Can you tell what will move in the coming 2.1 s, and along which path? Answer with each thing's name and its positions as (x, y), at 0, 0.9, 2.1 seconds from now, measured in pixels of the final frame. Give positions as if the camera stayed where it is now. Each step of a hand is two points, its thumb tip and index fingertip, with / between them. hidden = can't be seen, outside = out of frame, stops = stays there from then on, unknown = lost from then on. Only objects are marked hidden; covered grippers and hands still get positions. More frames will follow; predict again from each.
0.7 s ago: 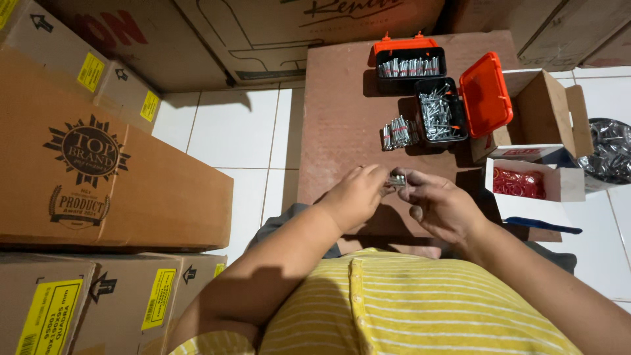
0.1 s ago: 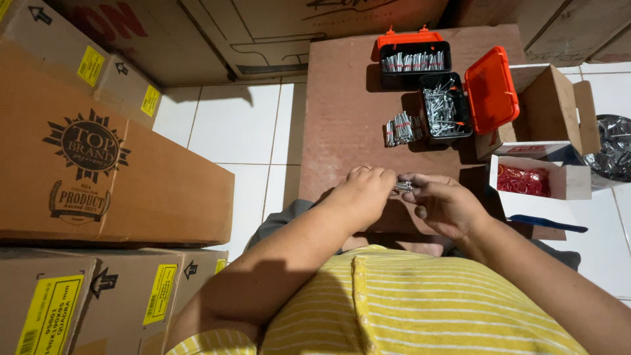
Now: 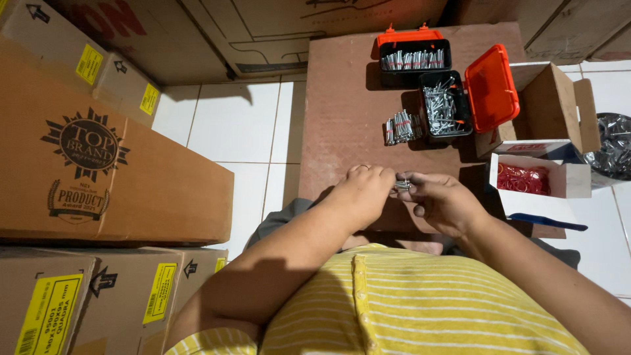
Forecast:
left hand: (381, 188)/(384, 185) (385, 201)/(384, 201) (365, 188)/(367, 174)
right hand: (409, 192)/(406, 179) (397, 202)/(401, 191) (406, 123)/(406, 121)

